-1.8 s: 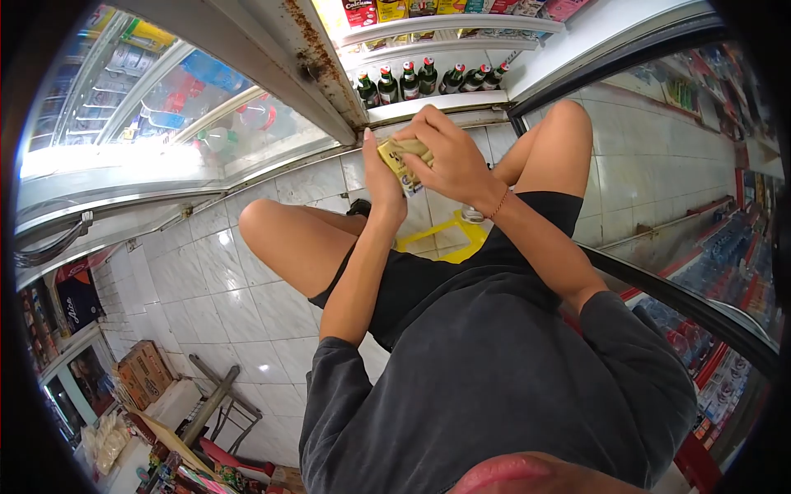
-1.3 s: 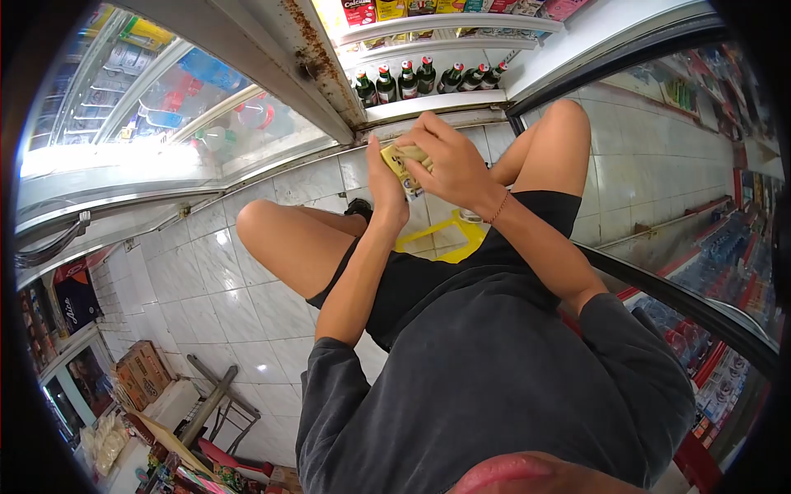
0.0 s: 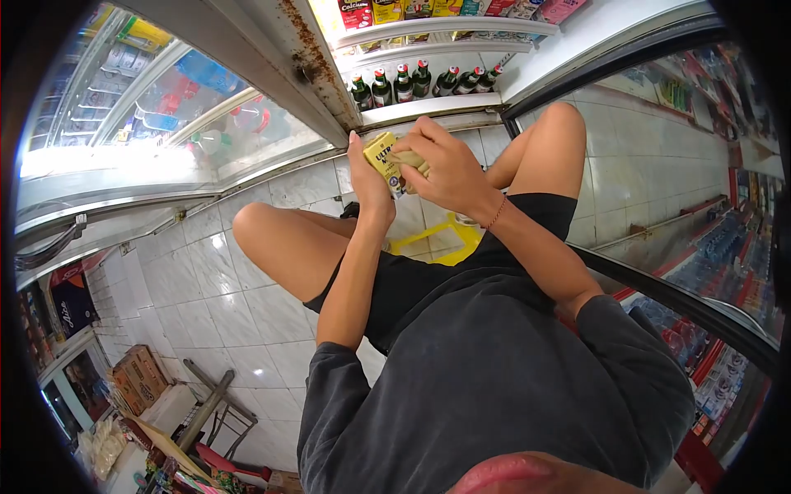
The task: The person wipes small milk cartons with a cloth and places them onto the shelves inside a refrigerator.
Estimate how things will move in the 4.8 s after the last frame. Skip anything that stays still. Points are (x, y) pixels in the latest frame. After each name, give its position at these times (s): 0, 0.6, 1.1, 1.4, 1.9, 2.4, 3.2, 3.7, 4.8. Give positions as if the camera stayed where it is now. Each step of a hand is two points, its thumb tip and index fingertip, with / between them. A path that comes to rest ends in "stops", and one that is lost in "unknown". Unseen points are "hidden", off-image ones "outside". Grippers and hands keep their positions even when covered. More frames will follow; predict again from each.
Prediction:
tan cloth: (412, 163) (403, 155) (407, 163) (411, 152) (412, 144) (413, 159) (421, 171) (415, 177) (441, 133)
small yellow milk carton: (388, 162) (390, 170) (392, 161) (398, 168) (415, 172) (398, 163) (394, 157) (401, 159) (411, 162)
left hand: (345, 138)/(384, 136) (354, 142)/(391, 136) (359, 141)/(397, 138) (367, 139)/(403, 134) (383, 139)/(417, 135) (373, 136)/(415, 136) (355, 135)/(397, 132) (369, 135)/(408, 138) (397, 142)/(400, 149)
right hand: (406, 169)/(398, 153) (397, 162)/(394, 146) (405, 174)/(399, 157) (404, 161)/(402, 139) (404, 155)/(401, 135) (407, 164)/(403, 147) (411, 172)/(410, 154) (431, 194)/(395, 167) (451, 148)/(427, 124)

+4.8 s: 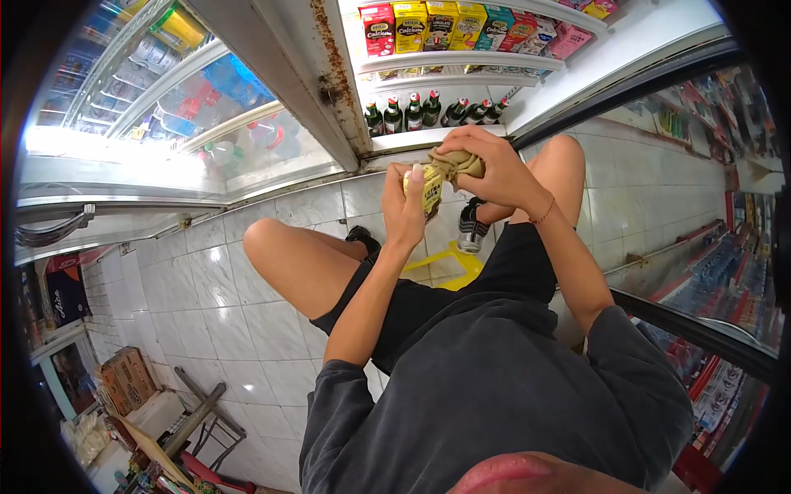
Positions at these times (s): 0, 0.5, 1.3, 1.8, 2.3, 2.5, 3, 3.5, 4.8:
tan cloth: (456, 163) (456, 183) (479, 123) (473, 100) (469, 87) (466, 84) (454, 91) (449, 99) (447, 190)
small yellow milk carton: (426, 189) (410, 177) (464, 100) (462, 80) (452, 76) hidden hidden hidden hidden
small yellow milk carton: hidden hidden hidden hidden hidden hidden (435, 82) (440, 80) (432, 195)
left hand: (415, 169)/(416, 176) (411, 159)/(398, 166) (467, 109)/(465, 88) (465, 83)/(460, 66) (459, 61)/(443, 61) (444, 66)/(430, 65) (437, 80)/(430, 65) (438, 84)/(433, 77) (415, 157)/(440, 161)
right hand: (464, 178)/(443, 154) (455, 193)/(448, 168) (474, 126)/(473, 99) (467, 96)/(470, 77) (464, 84)/(467, 67) (461, 82)/(463, 67) (449, 90)/(455, 67) (447, 96)/(448, 71) (451, 195)/(436, 170)

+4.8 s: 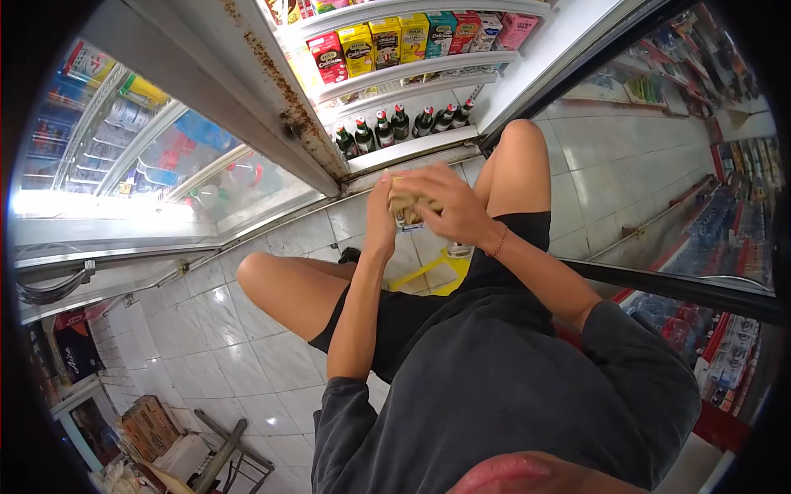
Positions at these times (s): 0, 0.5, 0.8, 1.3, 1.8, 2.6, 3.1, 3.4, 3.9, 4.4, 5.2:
tan cloth: (413, 201) (442, 206) (405, 247) (403, 163) (418, 119) hidden hidden hidden hidden hidden hidden
small yellow milk carton: (403, 207) (401, 209) (389, 227) (385, 206) (390, 158) (566, 37) outside hidden hidden hidden hidden
left hand: (380, 174)/(406, 174) (369, 195)/(399, 186) (351, 217)/(394, 202) (339, 197)/(381, 183) (348, 119)/(398, 123) outside/(573, 28) unknown
right hand: (418, 205)/(398, 184) (444, 210)/(437, 183) (430, 255)/(387, 222) (405, 173)/(386, 136) (470, 158)/(402, 99) unknown

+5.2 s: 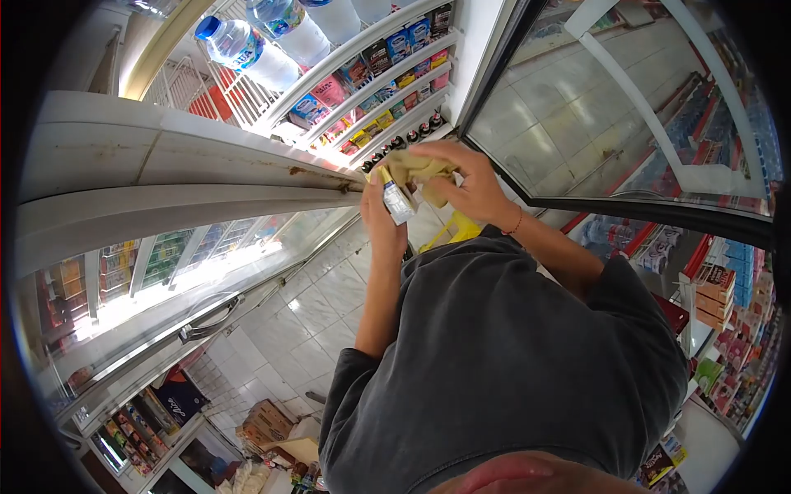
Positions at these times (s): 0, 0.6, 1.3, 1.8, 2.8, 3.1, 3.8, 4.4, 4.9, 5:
tan cloth: (421, 172) (444, 179) (460, 170) (482, 210) (549, 214) (544, 229) (536, 226) (544, 208) (533, 214) (536, 194)
small yellow milk carton: (395, 198) (416, 194) (418, 187) (438, 175) (513, 205) (521, 190) (516, 175) (508, 175) (497, 165) (498, 170)
left hand: (372, 174)/(387, 160) (387, 173)/(414, 157) (410, 172)/(420, 155) (419, 162)/(436, 146) (507, 175)/(524, 177) (515, 171)/(530, 178) (504, 147)/(528, 162) (496, 141)/(524, 156) (475, 130)/(509, 147) (481, 136)/(515, 151)
right hand: (435, 183)/(416, 154) (450, 187)/(437, 160) (461, 193)/(453, 145) (486, 222)/(468, 191) (545, 229)/(551, 202) (541, 243)/(543, 218) (529, 240)/(532, 223) (531, 218)/(537, 201) (522, 222)/(520, 208) (526, 207)/(528, 192)

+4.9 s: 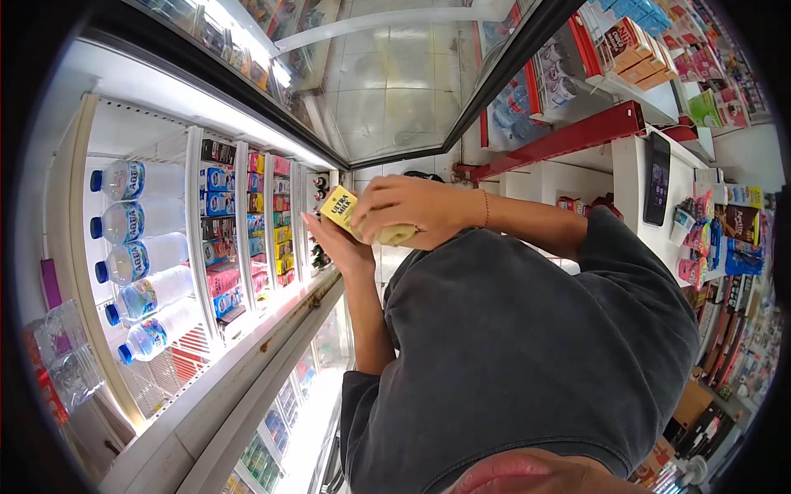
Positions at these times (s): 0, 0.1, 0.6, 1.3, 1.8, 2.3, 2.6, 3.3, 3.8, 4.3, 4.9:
tan cloth: (392, 231) (374, 219) (375, 224) (379, 209) (396, 216) (391, 217) (398, 236) (374, 222) (389, 207) (394, 191) (388, 228)
small yellow milk carton: (346, 212) (349, 217) (344, 204) (368, 222) (358, 209) (349, 196) (344, 213) (359, 236) (364, 227) (366, 220) (368, 239)
left hand: (302, 216)/(339, 189) (309, 216)/(345, 186) (302, 210)/(340, 183) (320, 204)/(354, 181) (334, 199)/(361, 177) (324, 200)/(354, 179) (313, 214)/(339, 192) (323, 220)/(344, 197) (332, 205)/(348, 193) (332, 202)/(350, 186) (341, 230)/(353, 211)
right hand: (394, 244)/(374, 244) (381, 233)/(363, 231) (383, 238)/(365, 237) (386, 220)/(365, 218) (397, 221)/(378, 218) (399, 230)/(379, 227) (403, 242)/(382, 244) (383, 234)/(358, 229) (394, 222)/(376, 212) (402, 207)/(384, 192) (396, 234)/(377, 231)

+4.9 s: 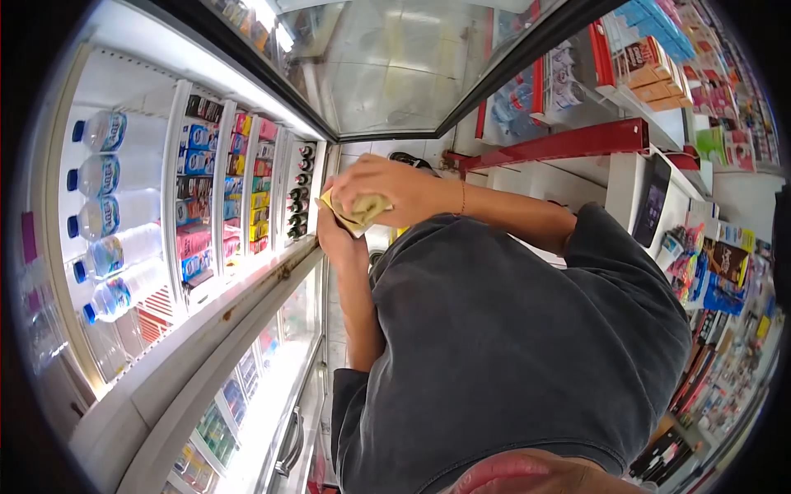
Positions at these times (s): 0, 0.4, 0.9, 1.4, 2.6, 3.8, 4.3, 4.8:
tan cloth: (363, 206) (339, 216) (320, 231) (320, 234) (319, 249) (362, 246) stops
small yellow milk carton: (344, 215) (333, 231) (329, 240) (338, 246) stops
left hand: (316, 203)/(332, 184) (300, 220)/(315, 201) (296, 230)/(312, 208) (303, 244)/(316, 222) (311, 258)/(316, 242) (327, 262)/(329, 248) stops
right hand: (372, 214)/(352, 208) (347, 231)/(327, 224) (333, 237)/(301, 234) (333, 236)/(308, 235) (330, 249)/(311, 251) (365, 244)/(351, 248) stops

